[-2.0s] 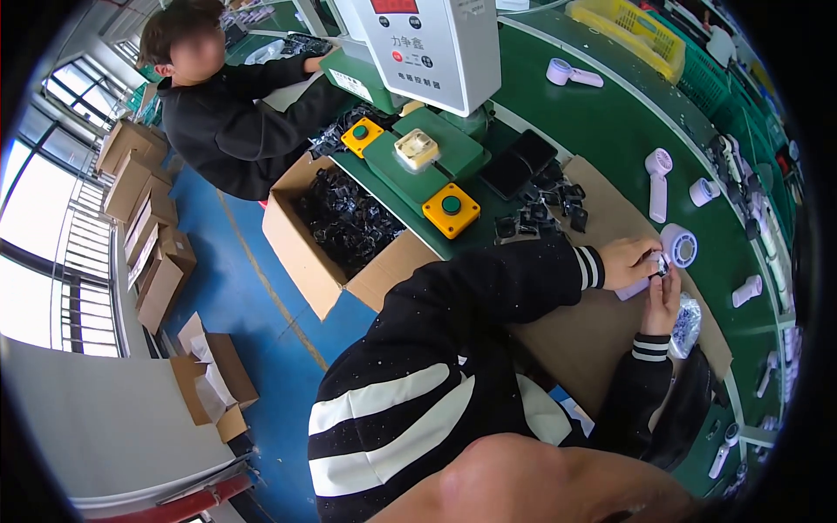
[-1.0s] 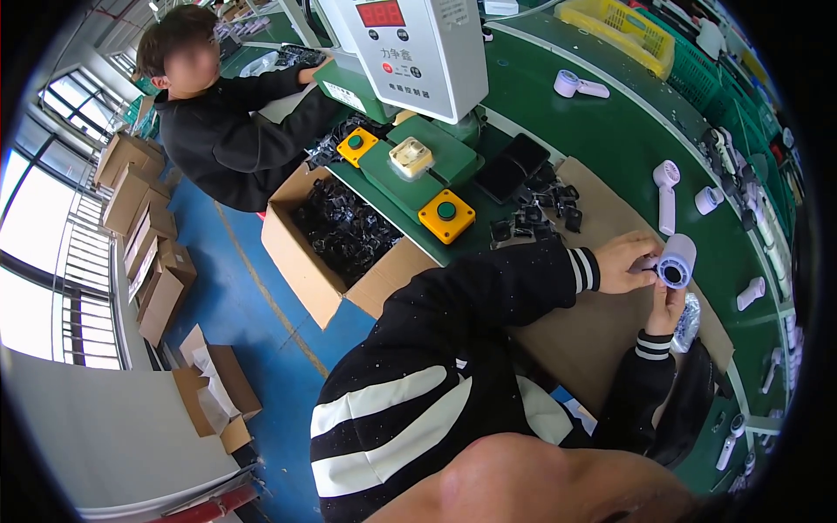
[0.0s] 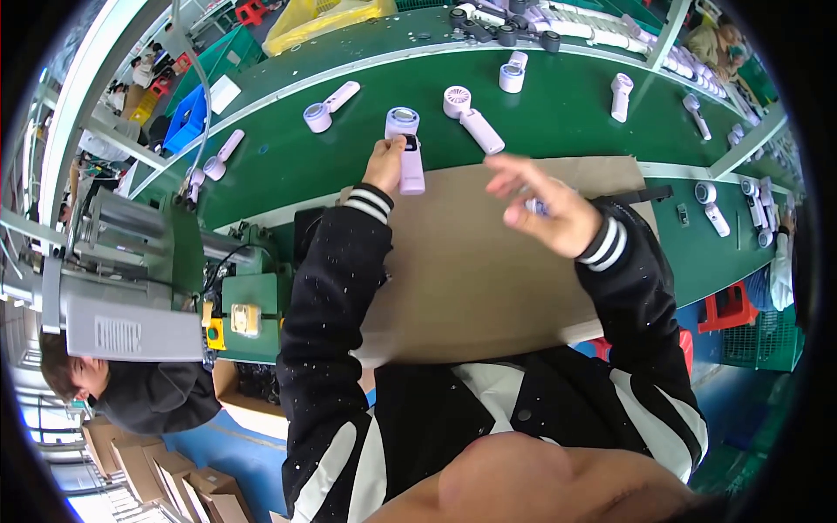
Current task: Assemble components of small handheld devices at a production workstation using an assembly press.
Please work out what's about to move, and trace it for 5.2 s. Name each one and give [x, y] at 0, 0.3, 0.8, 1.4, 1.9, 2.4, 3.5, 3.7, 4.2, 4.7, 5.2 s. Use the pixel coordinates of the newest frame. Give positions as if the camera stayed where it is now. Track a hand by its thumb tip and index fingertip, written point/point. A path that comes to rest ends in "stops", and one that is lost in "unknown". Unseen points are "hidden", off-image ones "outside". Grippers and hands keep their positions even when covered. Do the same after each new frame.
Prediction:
lilac handheld fan: [407, 150] [418, 121] [441, 120] [508, 95] stops
lilac handheld fan: [513, 72] [513, 72] [536, 85] [501, 138] [471, 212] [459, 241] [459, 241] [459, 241] [459, 241] [459, 238] [453, 229]
small black display cover: hidden hidden hidden hidden hidden hidden [455, 211] [460, 217] [435, 213] [437, 218] [440, 235]
left hand: [390, 134]/[400, 139] [414, 116]/[408, 124] [426, 108]/[421, 118] [487, 177]/[456, 146] [481, 238]/[459, 221] [377, 227]/[365, 214] [458, 228]/[451, 217] [460, 233]/[454, 223] [436, 229]/[417, 203] [432, 229]/[426, 198] [441, 241]/[439, 207]
right hand: [510, 215]/[493, 168] [533, 104]/[524, 79] [532, 90]/[525, 63] [549, 103]/[518, 129] [549, 177]/[545, 168] [552, 183]/[551, 179] [480, 205]/[472, 201] [480, 210]/[474, 206] [466, 227]/[459, 225] [466, 235]/[460, 222] [460, 234]/[458, 211]

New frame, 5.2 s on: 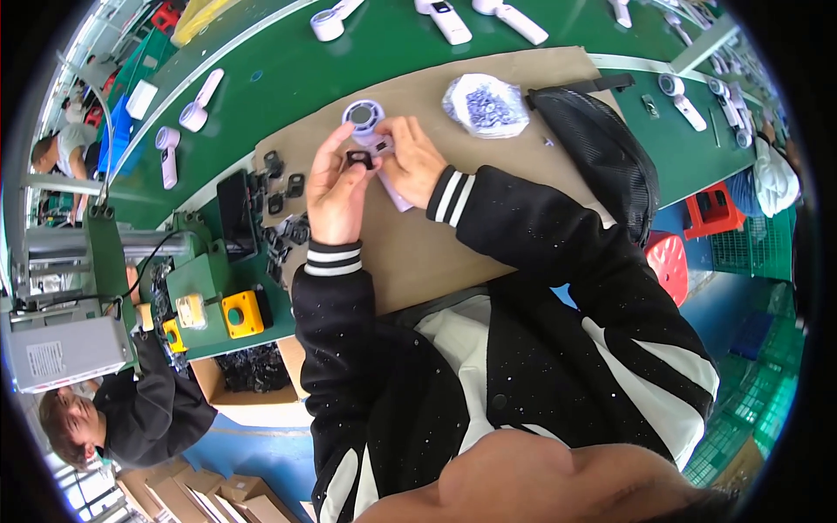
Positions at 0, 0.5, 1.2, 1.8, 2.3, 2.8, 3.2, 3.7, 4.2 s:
lilac handheld fan: [379, 152] [385, 160] [385, 160] [385, 160] [385, 132] [404, 85] [417, 87] [345, 81] [379, 21]
lilac handheld fan: [336, 18] [336, 18] [336, 18] [336, 18] [336, 18] [336, 18] [336, 18] [336, 18] outside
small black display cover: [360, 160] [351, 146] [379, 152] [383, 150] [386, 124] [398, 94] [365, 97] [335, 100] [338, 27]
left hand: [363, 166]/[352, 128] [355, 157]/[343, 145] [382, 166]/[373, 157] [370, 159]/[362, 152] [384, 133]/[376, 121] [410, 109]/[399, 83] [417, 109]/[405, 91] [373, 92]/[360, 74] [388, 94]/[362, 83]
right hand: [392, 158]/[383, 133] [389, 146]/[382, 127] [387, 148]/[381, 137] [395, 149]/[389, 138] [400, 136]/[392, 117] [430, 107]/[425, 81] [449, 106]/[444, 83] [396, 123]/[390, 112] [418, 2]/outside

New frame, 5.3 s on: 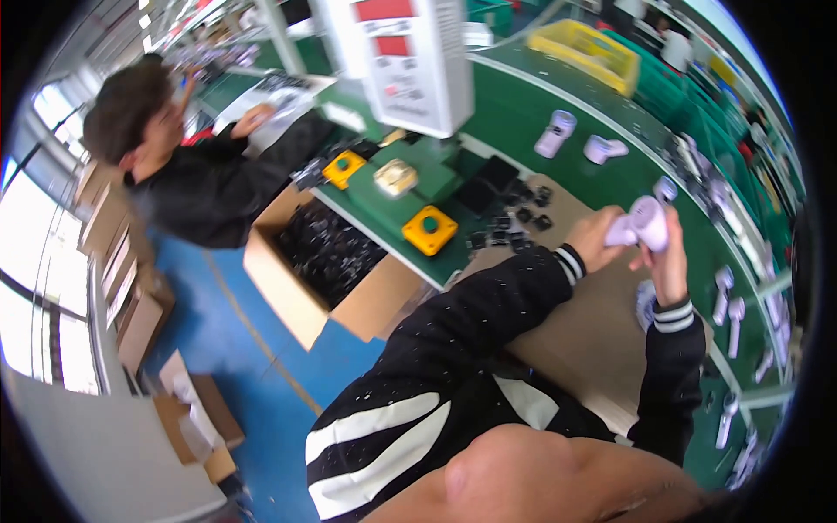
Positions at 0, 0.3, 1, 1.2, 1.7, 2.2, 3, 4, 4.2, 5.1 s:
lilac handheld fan: [638, 226] [640, 244] [604, 275] stops
small black display cover: hidden hidden hidden hidden hidden hidden hidden [600, 223] [623, 243] [608, 258]
left hand: [620, 246]/[618, 215] [624, 259]/[621, 236] [607, 275]/[597, 253] [580, 214]/[576, 200] [554, 200]/[554, 193] [586, 204]/[591, 201] [589, 253]/[598, 254] [591, 235]/[596, 229] [607, 245]/[615, 237] [592, 255]/[588, 254]
right hand: [668, 214]/[648, 211] [676, 237]/[648, 233] [647, 308]/[649, 308] [655, 303]/[655, 301] [630, 292]/[626, 290] [615, 280]/[615, 275] [621, 272]/[626, 265] [620, 267]/[632, 247] [617, 261]/[621, 251] [608, 271]/[607, 278]

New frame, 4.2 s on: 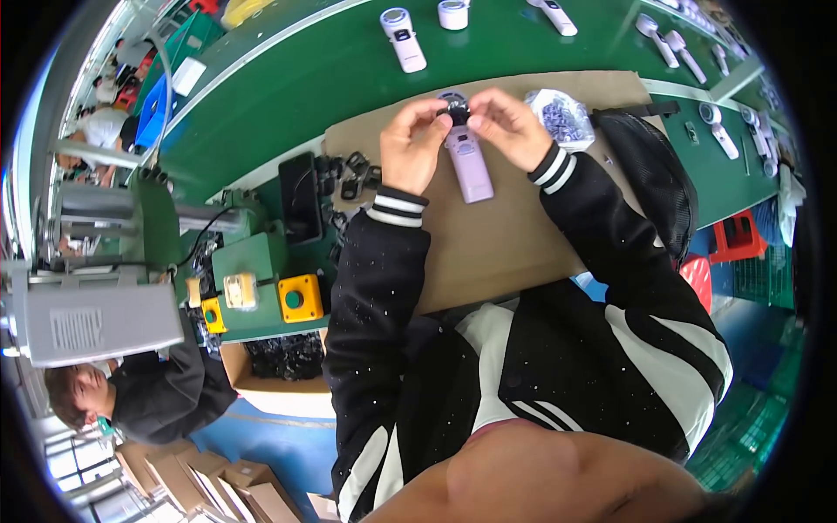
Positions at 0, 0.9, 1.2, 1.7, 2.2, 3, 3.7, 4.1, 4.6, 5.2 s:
lilac handheld fan: [464, 149] [464, 149] [462, 149] [456, 130] [460, 121] [457, 115] [464, 109] [424, 60] [437, 30] [437, 30]
lilac handheld fan: [454, 12] [454, 12] [454, 12] [454, 12] [454, 12] [454, 12] [454, 12] [454, 12] [539, 4] [573, 5]
small black display cover: [456, 114] [460, 140] [460, 143] [455, 126] [460, 123] [460, 126] [433, 75] [421, 55] [435, 23] [435, 23]
left hand: [447, 125]/[446, 110] [445, 144]/[441, 147] [450, 148]/[441, 148] [452, 133]/[444, 115] [451, 132]/[445, 111] [455, 141]/[446, 113] [462, 140]/[449, 121] [456, 132]/[416, 101] [472, 146]/[464, 126] [471, 139]/[469, 124]
right hand: [474, 125]/[468, 112] [476, 141]/[483, 147] [480, 144]/[486, 148] [470, 138]/[461, 118] [471, 139]/[461, 112] [476, 137]/[465, 115] [476, 137]/[472, 116] [438, 66]/[437, 65] [535, 1]/outside [570, 7]/outside

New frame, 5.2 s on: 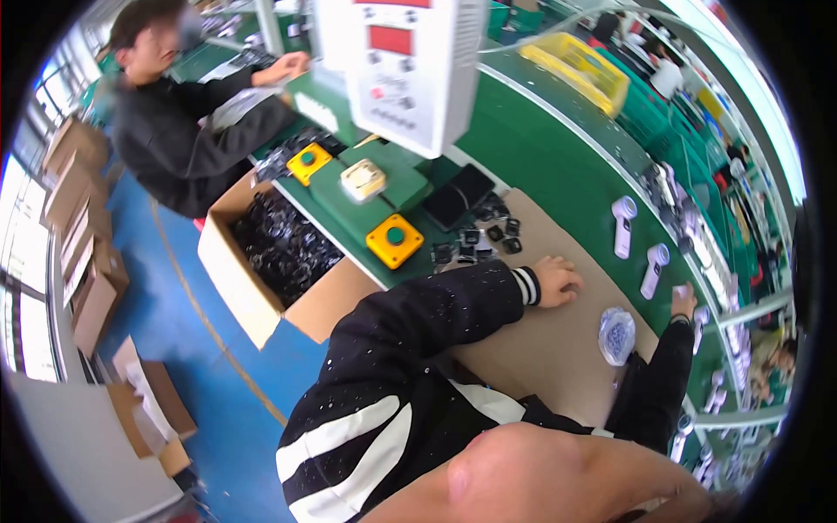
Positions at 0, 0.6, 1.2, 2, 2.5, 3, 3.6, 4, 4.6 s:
lilac handheld fan: [683, 293] [624, 298] [577, 279] [565, 292] stops
small black display cover: hidden hidden hidden hidden [564, 267] [573, 271] [568, 263] [568, 260] [578, 275]
left hand: [569, 295]/[575, 287] [594, 309]/[609, 271] [562, 295]/[570, 261] [510, 241]/[513, 233] [553, 268]/[563, 259] [564, 278]/[577, 258] [565, 272]/[572, 263] [562, 272]/[568, 260] [570, 281]/[572, 272]
right hand: [679, 292]/[687, 280] [651, 293]/[639, 274] [609, 380]/[620, 373] [598, 334]/[599, 332] [574, 297]/[574, 294] [572, 303]/[574, 299] [569, 290]/[572, 283] [570, 290]/[572, 281] [579, 289]/[579, 290]

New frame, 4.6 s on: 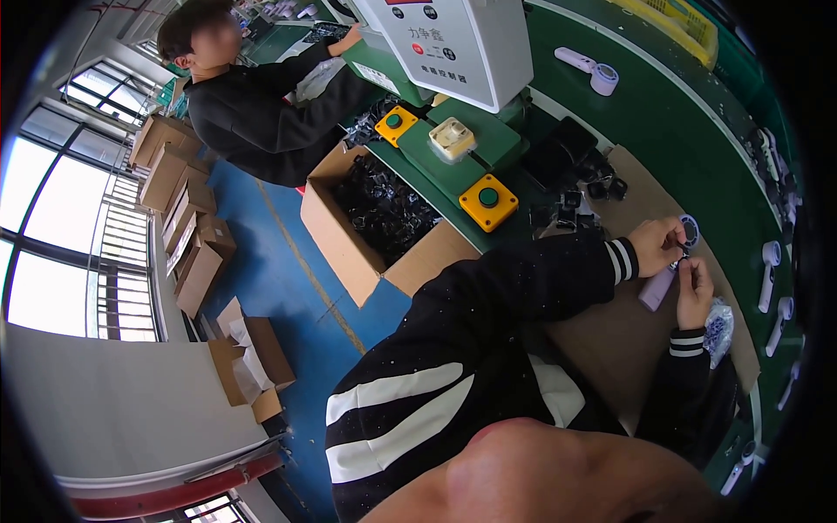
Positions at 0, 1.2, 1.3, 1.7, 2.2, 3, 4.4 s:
lilac handheld fan: [668, 265] [694, 250] [696, 250] [698, 251] [685, 231] [725, 179] [736, 213]
lilac handheld fan: [588, 69] [588, 69] [588, 69] [588, 69] [588, 69] [588, 69] [684, 242]
small black display cover: [683, 251] [692, 254] [695, 255] [692, 244] [687, 230] hidden [739, 210]
left hand: [674, 257]/[676, 246] [677, 262]/[688, 238] [679, 263]/[690, 238] [683, 265]/[686, 246] [682, 241]/[678, 214] [677, 279]/[683, 268] [663, 266]/[674, 258]
right hand: [683, 267]/[682, 268] [694, 268]/[700, 249] [695, 268]/[703, 250] [696, 272]/[706, 253] [670, 269]/[663, 256] [714, 177]/[721, 171] [691, 289]/[693, 243]

